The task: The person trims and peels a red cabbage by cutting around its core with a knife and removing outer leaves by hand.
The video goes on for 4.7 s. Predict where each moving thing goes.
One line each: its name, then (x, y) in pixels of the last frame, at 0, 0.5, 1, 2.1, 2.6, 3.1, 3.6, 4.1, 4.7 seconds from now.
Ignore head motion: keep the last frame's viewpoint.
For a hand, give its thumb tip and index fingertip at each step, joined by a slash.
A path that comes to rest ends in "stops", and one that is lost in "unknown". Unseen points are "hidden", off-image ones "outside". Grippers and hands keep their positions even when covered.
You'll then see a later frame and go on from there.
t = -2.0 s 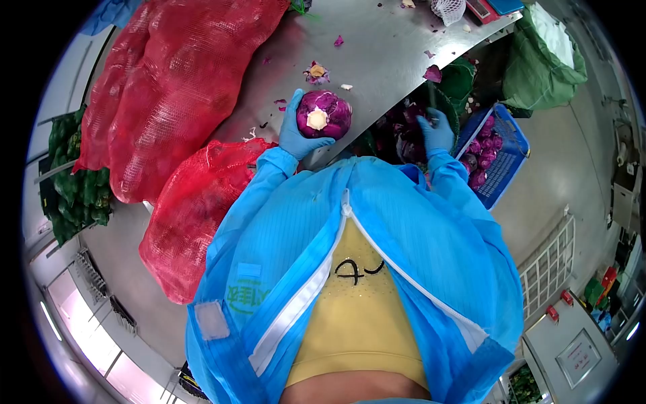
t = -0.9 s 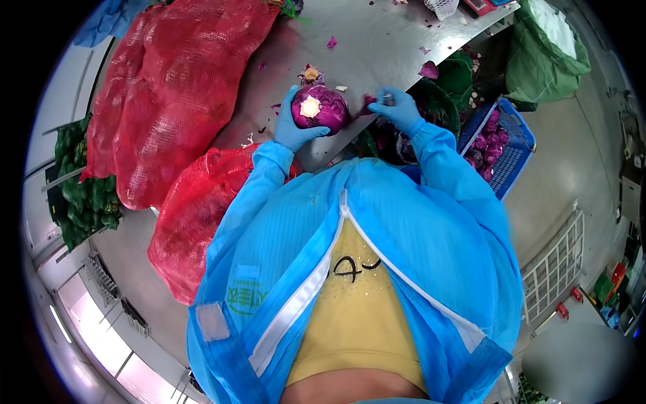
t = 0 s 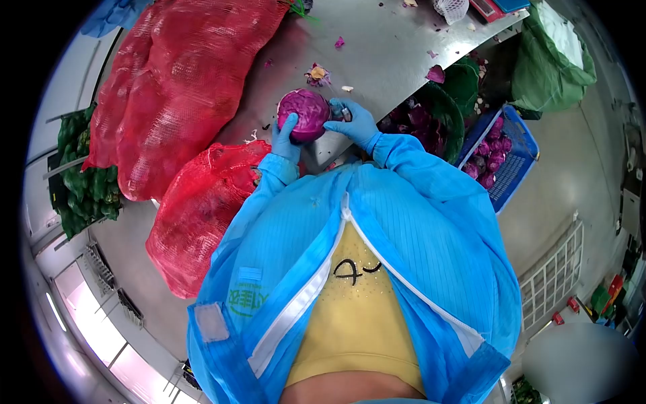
red cabbage head: (304, 115) (324, 110) (320, 112) (323, 106) (332, 111) (335, 111) (341, 108) (344, 106) (349, 103)
small knife: (340, 111) (343, 88) (322, 113) (445, 106) (337, 97) (396, 93) (377, 92) (354, 93) (358, 88)
left hand: (295, 116)/(284, 112) (324, 126)/(307, 88) (333, 120)/(301, 98) (316, 111)/(306, 88) (339, 127)/(318, 88) (345, 131)/(321, 90) (354, 131)/(320, 86) (358, 128)/(323, 86) (361, 126)/(328, 84)
right hand: (327, 126)/(334, 104) (336, 107)/(335, 84) (342, 106)/(344, 99) (435, 107)/(446, 101) (348, 110)/(339, 91) (386, 93)/(393, 83) (359, 110)/(362, 90) (360, 106)/(362, 88) (365, 93)/(364, 82)

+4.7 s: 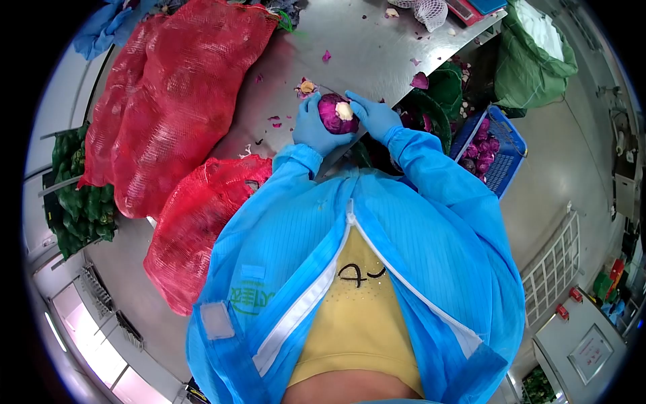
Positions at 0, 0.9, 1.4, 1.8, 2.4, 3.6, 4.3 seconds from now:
red cabbage head: (338, 114) (318, 128) (313, 127) (313, 125) (312, 123) (315, 117) (316, 116)
small knife: (346, 99) (363, 104) (313, 117) (310, 107) (329, 103) (380, 84) (330, 81)
left hand: (351, 135)/(317, 97) (327, 156)/(296, 112) (322, 152)/(296, 107) unknown
right hand: (353, 104)/(351, 93) (351, 110)/(359, 89) (334, 128)/(326, 112) (330, 127)/(325, 112) (329, 121)/(326, 108) (366, 116)/(370, 108) (329, 113)/(332, 103)

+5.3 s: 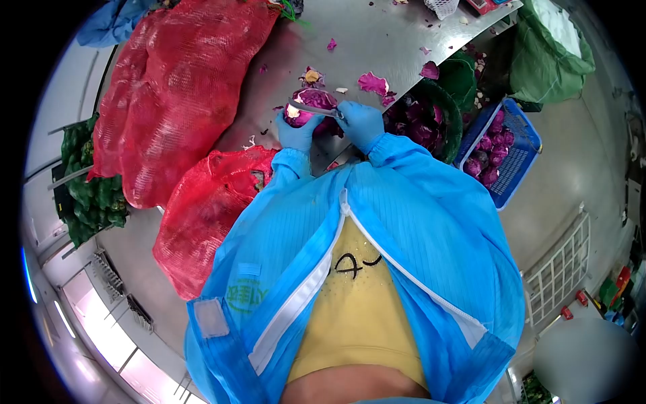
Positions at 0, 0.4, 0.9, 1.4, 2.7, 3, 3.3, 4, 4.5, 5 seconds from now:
red cabbage head: (311, 109) (322, 109) (327, 105) (318, 108) (326, 112) (332, 110) (335, 113) (330, 112) (331, 116) (337, 112)
small knife: (317, 110) (391, 95) (357, 80) (333, 92) (351, 95) (338, 93) (384, 88) (325, 117) (371, 96) (338, 94)
left hand: (320, 114)/(287, 107) (308, 102)/(317, 102) (332, 121)/(310, 86) (327, 109)/(297, 100) (334, 118)/(307, 92) (345, 124)/(315, 92) (345, 134)/(316, 92) (338, 133)/(314, 95) (343, 134)/(310, 99) (349, 134)/(313, 96)
right hand: (334, 114)/(341, 111) (379, 92)/(390, 93) (349, 96)/(354, 96) (349, 110)/(353, 104) (342, 110)/(350, 96) (353, 115)/(356, 102) (375, 92)/(380, 80) (348, 113)/(342, 94) (359, 101)/(367, 79) (355, 110)/(352, 91)

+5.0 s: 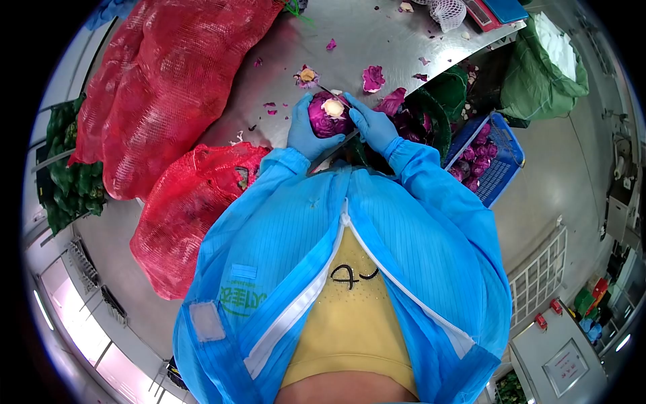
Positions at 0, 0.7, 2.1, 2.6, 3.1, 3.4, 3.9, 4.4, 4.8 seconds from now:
red cabbage head: (331, 114) (339, 113) (334, 121) (331, 124) (331, 124) (333, 125) (313, 127) stops
small knife: (334, 96) (340, 92) (329, 89) (343, 86) (338, 99) (345, 91) (350, 94) (308, 112) (303, 107)
left hand: (341, 138)/(309, 95) (346, 135)/(315, 92) (340, 145)/(317, 100) (338, 150)/(313, 106) (337, 149)/(313, 103) (338, 151)/(314, 104) (326, 156)/(291, 110) (318, 154)/(288, 108) (316, 152)/(292, 106)
right hand: (349, 114)/(348, 94) (353, 107)/(354, 97) (348, 102)/(352, 97) (354, 96)/(352, 99) (351, 110)/(352, 106) (351, 104)/(353, 99) (345, 102)/(356, 96) (328, 123)/(319, 108) (326, 124)/(320, 107)

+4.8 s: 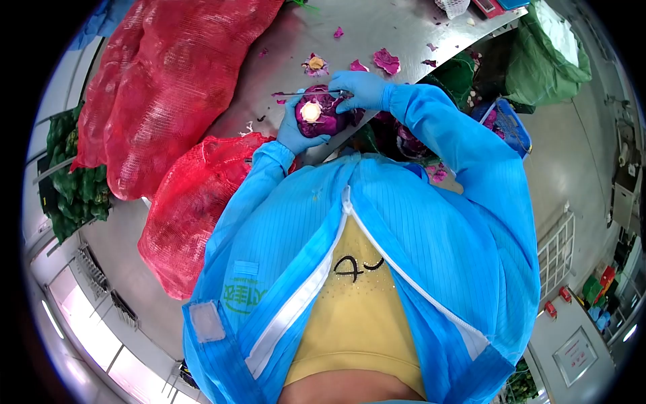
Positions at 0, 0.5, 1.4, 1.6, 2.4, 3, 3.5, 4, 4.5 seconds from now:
small knife: (314, 94) (377, 104) (329, 74) (322, 80) (334, 82) (343, 83) (355, 81) (337, 74) (341, 53)
large purple cabbage leaf: hidden hidden hidden hidden (363, 104) (362, 130) stops
left hand: (328, 140)/(302, 94) (331, 134)/(302, 90) (319, 123)/(281, 93) (326, 114)/(274, 105) (313, 107)/(298, 87) (339, 115)/(285, 94) (335, 117)/(296, 82) (336, 126)/(303, 79) (346, 134)/(306, 83)
right hand: (338, 111)/(331, 94) (364, 118)/(372, 108) (332, 100)/(329, 80) (328, 113)/(327, 91) (370, 78)/(383, 62) (334, 103)/(344, 91) (357, 90)/(360, 81) (334, 97)/(346, 90) (331, 85)/(341, 80)

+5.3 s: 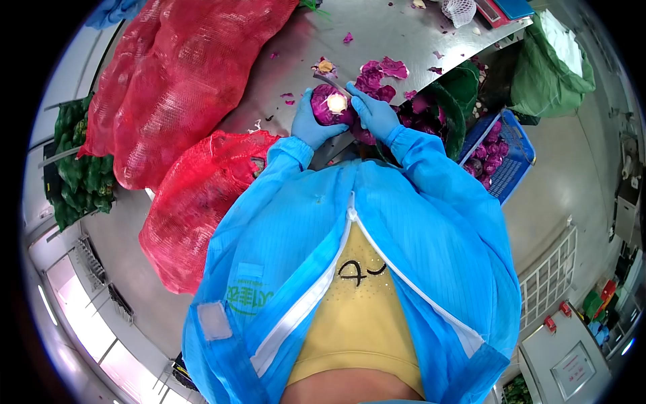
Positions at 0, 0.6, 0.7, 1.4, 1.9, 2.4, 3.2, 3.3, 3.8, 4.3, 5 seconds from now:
red cabbage head: (332, 106) (337, 101) (340, 99) (342, 96) (343, 97) (343, 97) (332, 105) (332, 108) (322, 120) (321, 120) (317, 116)
small knife: (334, 86) (338, 83) (341, 82) (340, 77) (339, 78) (339, 77) (340, 84) (339, 86) (362, 60) (324, 114) (313, 93)
left hand: (346, 128)/(309, 91) (353, 125)/(324, 85) (352, 123)/(324, 86) (354, 119)/(324, 86) (353, 118)/(325, 88) (353, 118)/(323, 91) (344, 130)/(309, 83) (343, 135)/(309, 87) (335, 143)/(299, 99) (331, 145)/(301, 96) (326, 142)/(298, 96)
right hand: (352, 102)/(350, 88) (354, 97)/(354, 84) (355, 97)/(355, 84) (356, 90)/(354, 80) (356, 90)/(356, 81) (356, 89)/(355, 82) (344, 91)/(345, 79) (341, 91)/(341, 80) (357, 82)/(369, 79) (342, 119)/(335, 106) (334, 118)/(327, 99)

